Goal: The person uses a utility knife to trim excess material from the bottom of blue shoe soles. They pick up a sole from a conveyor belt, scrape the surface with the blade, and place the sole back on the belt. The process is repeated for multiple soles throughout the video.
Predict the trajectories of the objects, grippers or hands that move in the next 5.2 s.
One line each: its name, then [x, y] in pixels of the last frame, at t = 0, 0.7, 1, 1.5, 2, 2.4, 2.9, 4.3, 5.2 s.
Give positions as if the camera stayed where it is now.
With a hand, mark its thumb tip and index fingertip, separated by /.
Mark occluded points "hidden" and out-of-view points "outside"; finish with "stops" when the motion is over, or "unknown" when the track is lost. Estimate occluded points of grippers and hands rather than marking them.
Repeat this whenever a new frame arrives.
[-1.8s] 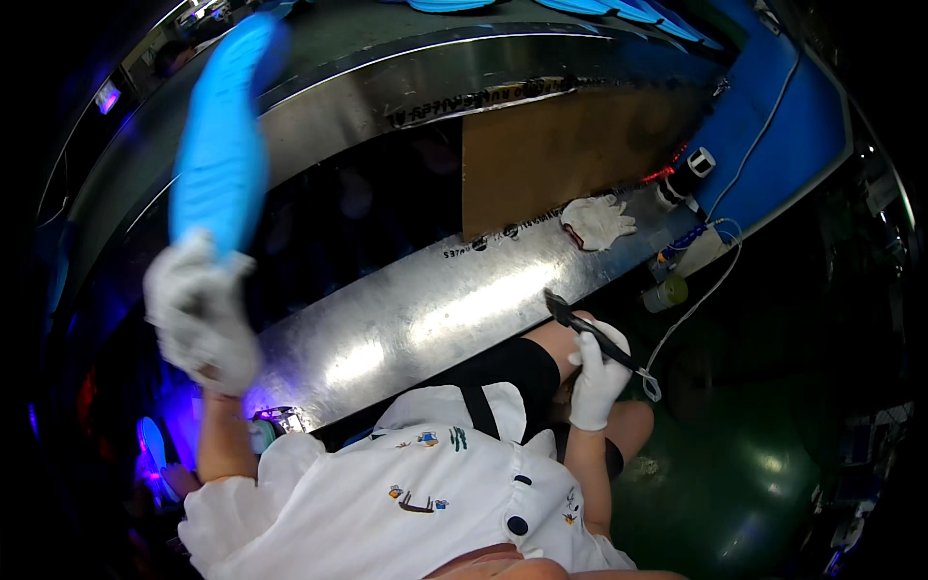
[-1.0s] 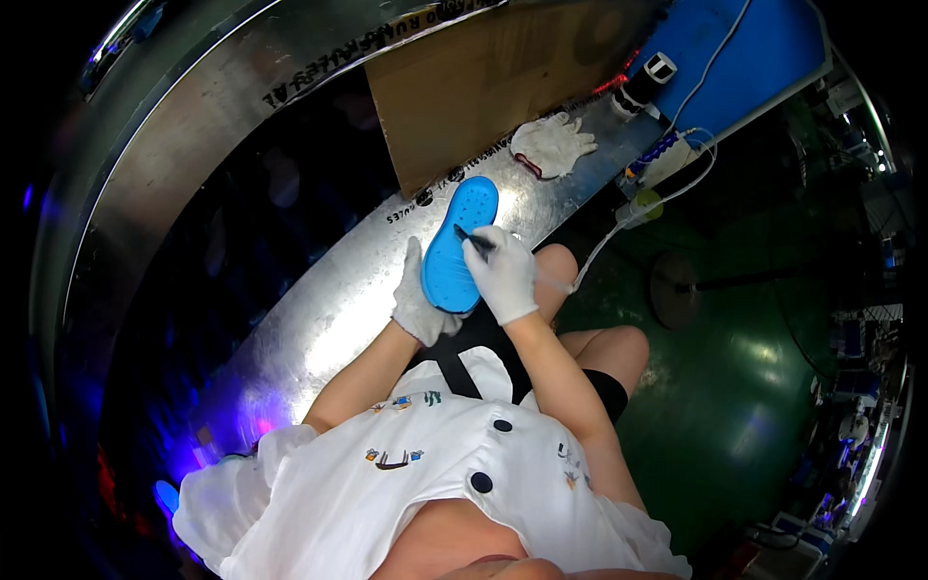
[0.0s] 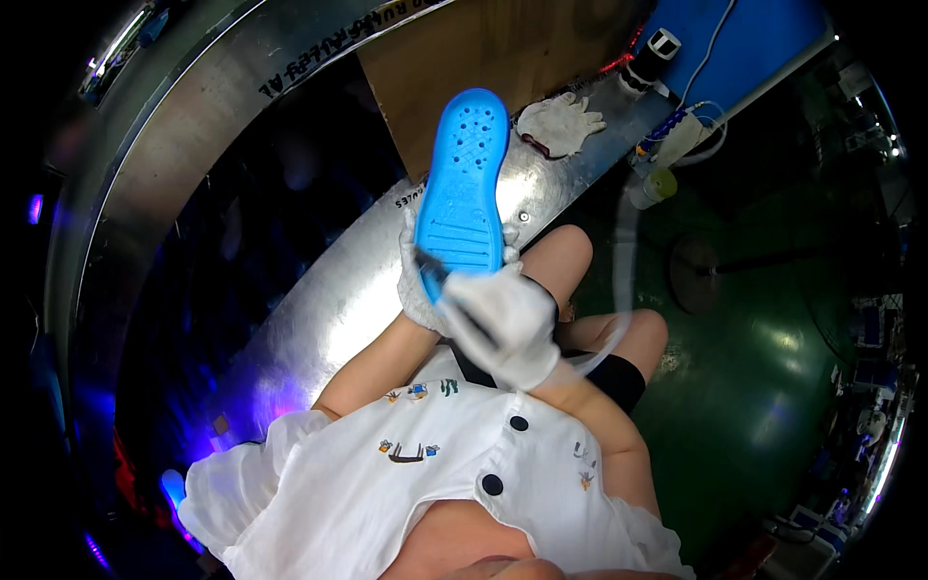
black brush-like tool with tube: [461, 302] [508, 263] [494, 306] [493, 319] [504, 342] [532, 316] [551, 304] [473, 290] [514, 191]
blue shoe sole: [463, 196] [458, 175] [503, 221] [506, 243] [494, 227] [477, 215] [290, 66] [203, 8] [203, 8]
blue shoe sole: hidden hidden hidden hidden hidden hidden hidden [48, 369] [476, 206]
left hand: [399, 210]/[484, 205] [388, 175]/[470, 171] [447, 161]/[497, 187] [487, 193]/[496, 204] [464, 173]/[487, 171] [430, 156]/[441, 160] [168, 88]/[295, 20] [56, 371]/[60, 382] [413, 226]/[446, 225]
right hand: [455, 300]/[456, 289] [487, 265]/[491, 254] [470, 313]/[463, 300] [481, 326]/[467, 307] [501, 344]/[485, 325] [523, 316]/[513, 300] [527, 318]/[542, 295] [455, 297]/[458, 276] [495, 193]/[507, 201]

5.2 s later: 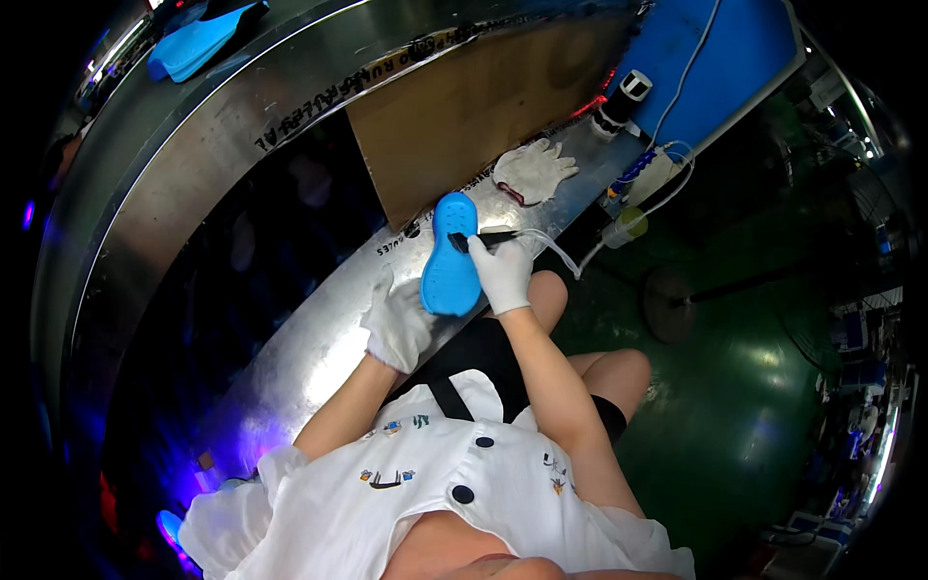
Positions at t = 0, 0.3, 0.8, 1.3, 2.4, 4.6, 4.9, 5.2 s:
black brush-like tool with tube: [489, 239] [479, 318] [509, 283] [494, 332] [496, 365] [524, 323] [505, 330] [467, 340]
blue shoe sole: [452, 255] [454, 260] [467, 256] [448, 241] [503, 289] [242, 16] hidden hidden
left hand: [392, 275]/[423, 273] [412, 270]/[461, 265] [408, 268]/[487, 272] [404, 254]/[464, 250] [466, 246]/[485, 263] unknown
right hand: [470, 242]/[482, 249] [464, 313]/[474, 312] [498, 291]/[500, 279] [462, 334]/[471, 319] [478, 366]/[471, 350] [504, 329]/[515, 307] [493, 336]/[498, 315] [451, 347]/[457, 327]

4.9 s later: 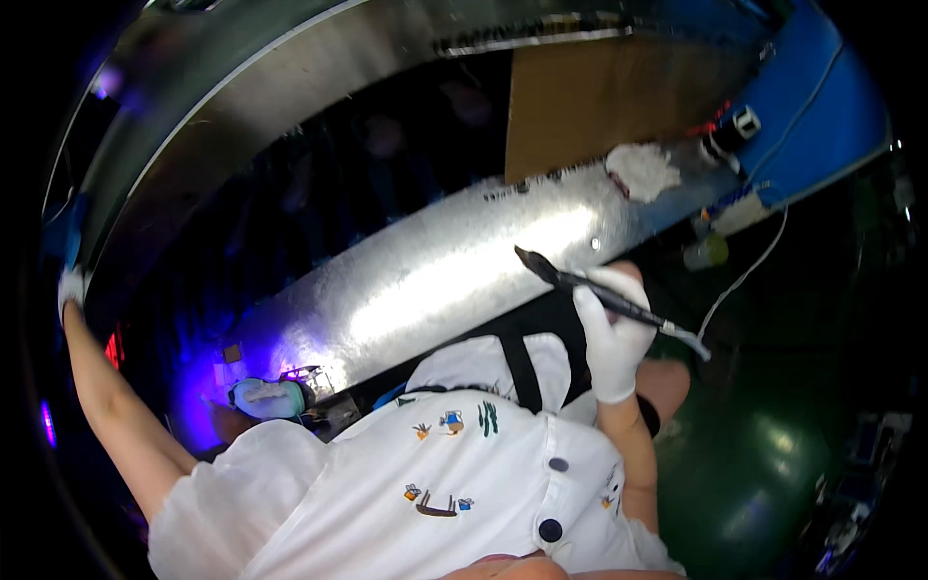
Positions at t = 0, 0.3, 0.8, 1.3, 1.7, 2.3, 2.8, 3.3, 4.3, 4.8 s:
black brush-like tool with tube: [592, 291] [554, 290] [546, 284] [647, 298] [617, 253] [614, 243] [548, 294] [532, 309] [561, 315] [589, 312]
blue shoe sole: [67, 235] [67, 235] [90, 221] [256, 98] [543, 238] [574, 238] [568, 216] [563, 200] [586, 261] [571, 230]
left hand: [77, 266]/[68, 263] [109, 263]/[88, 271] [101, 247]/[95, 248] [304, 247]/[289, 239] [521, 300]/[516, 283] [525, 232]/[570, 263] [485, 221]/[567, 233] [490, 200]/[573, 216] [544, 215]/[566, 222] [542, 167]/[554, 191]
right hand: [579, 293]/[589, 275] [536, 291]/[548, 274] [528, 287]/[540, 270] [639, 295]/[648, 283] [610, 247]/[614, 245] [600, 242]/[613, 230] [540, 284]/[541, 275] [518, 303]/[532, 285] [558, 331]/[549, 306] [594, 325]/[580, 301]

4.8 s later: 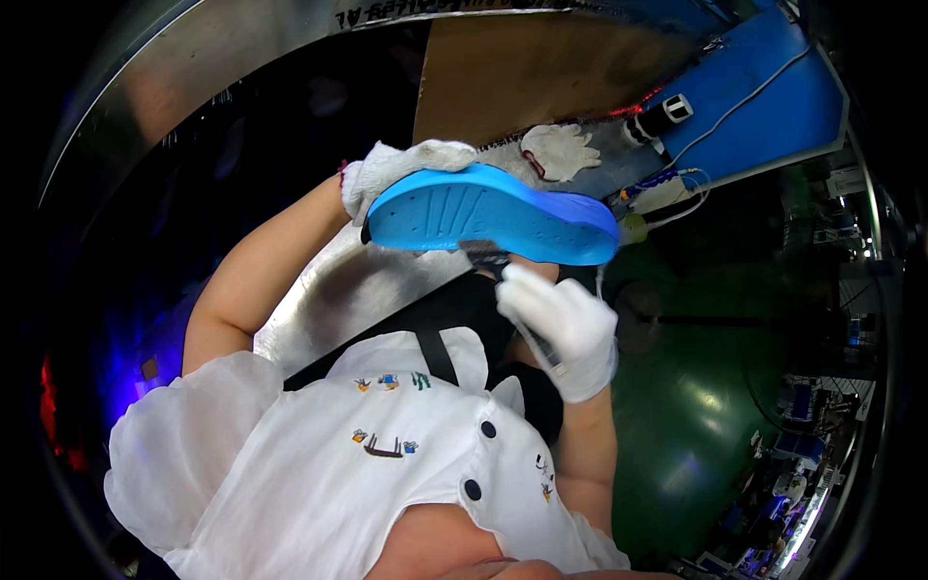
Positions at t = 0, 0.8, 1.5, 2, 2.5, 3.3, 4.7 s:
black brush-like tool with tube: [519, 304] [577, 312] [511, 268] [451, 271] [511, 275] [494, 208] [442, 301]
blue shoe sole: [493, 217] [408, 10] hidden hidden hidden hidden hidden
blue shoe sole: hidden hidden hidden hidden hidden [454, 223] [472, 187]
left hand: [468, 152]/[472, 175] [256, 21]/[463, 19] unknown
right hand: [525, 316]/[511, 295] [556, 324]/[577, 303] [502, 275]/[510, 253] [437, 279]/[443, 258] [505, 279]/[511, 257] [476, 206]/[485, 208] [447, 289]/[452, 276]

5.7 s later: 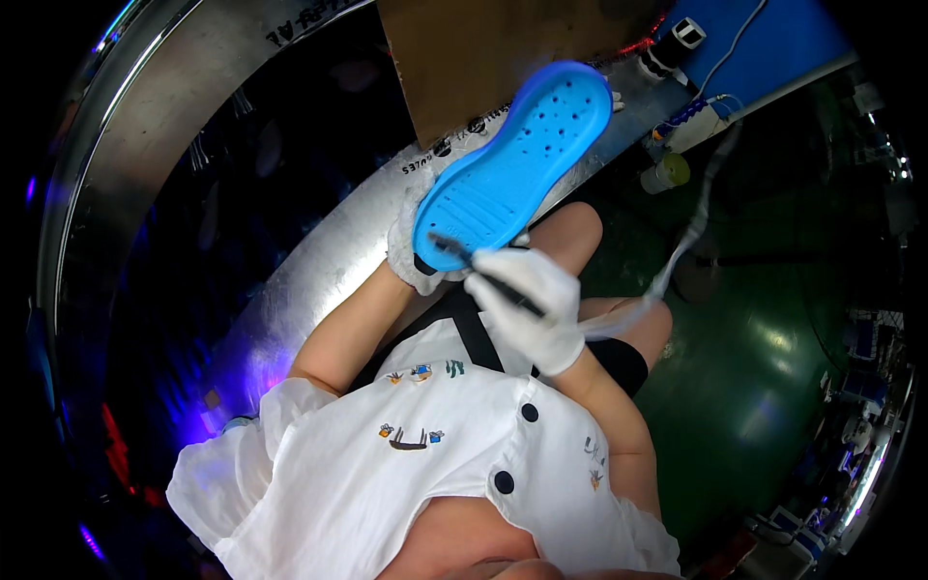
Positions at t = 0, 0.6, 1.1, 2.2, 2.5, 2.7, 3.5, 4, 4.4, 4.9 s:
black brush-like tool with tube: [493, 278] [521, 294] [542, 298] [640, 267] [558, 262] [541, 259] [520, 262] [606, 243] [541, 220] [502, 258]
blue shoe sole: [510, 167] [538, 212] [527, 194] [245, 182] outside outside outside hidden hidden hidden
blue shoe sole: hidden hidden hidden hidden hidden hidden hidden [124, 235] [446, 214] [456, 203]
left hand: [424, 165]/[491, 173] [467, 172]/[491, 182] [450, 152]/[472, 174] [143, 297]/[236, 187] unknown
right hand: [480, 279]/[488, 261] [501, 294]/[495, 275] [534, 291]/[522, 276] [645, 276]/[640, 246] [560, 271]/[561, 238] [533, 265]/[536, 238] [502, 271]/[506, 244] [598, 242]/[601, 224] [535, 215]/[536, 211] [477, 249]/[481, 236]

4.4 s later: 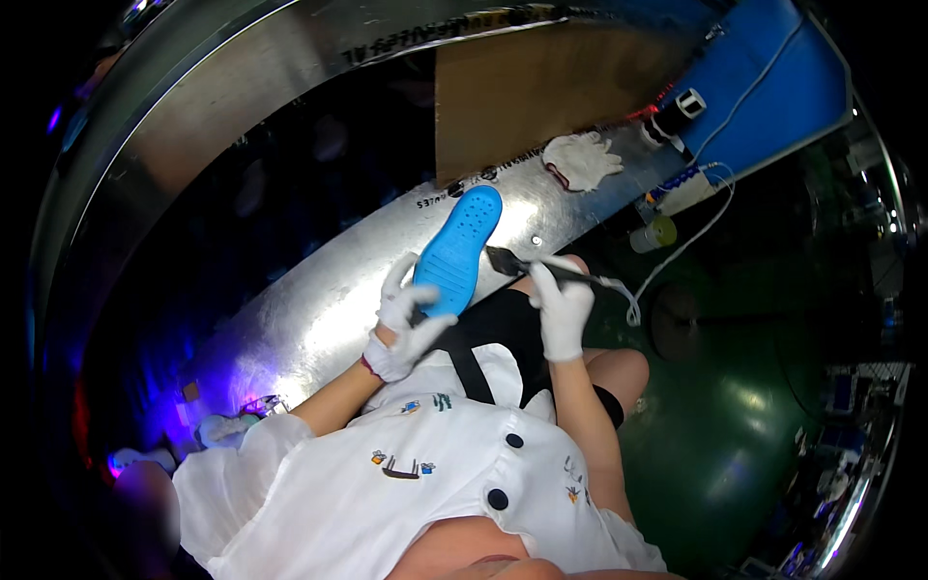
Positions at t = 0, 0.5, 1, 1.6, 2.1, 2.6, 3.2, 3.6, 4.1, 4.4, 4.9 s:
black brush-like tool with tube: [542, 270] [505, 299] [452, 307] [457, 337] [486, 304] [499, 314] [504, 346] [534, 304] [537, 321] [529, 287] [478, 296]
blue shoe sole: [457, 252] [466, 245] [479, 218] [472, 205] [496, 213] [516, 260] [498, 239] [482, 211] outside stops
left hand: [436, 308]/[431, 287] [424, 243]/[475, 250] [414, 233]/[484, 234] [407, 207]/[497, 211] [416, 179]/[502, 204] [493, 196]/[510, 210] [482, 182]/[500, 181] [438, 161]/[461, 174] [176, 28]/outside unknown
right hand: [538, 264]/[538, 262] [483, 288]/[488, 277] [465, 297]/[467, 284] [457, 315]/[462, 301] [479, 313]/[476, 298] [480, 331]/[476, 311] [503, 334]/[489, 314] [521, 325]/[508, 304] [504, 326]/[517, 301] [512, 301]/[516, 278] [457, 312]/[458, 288]

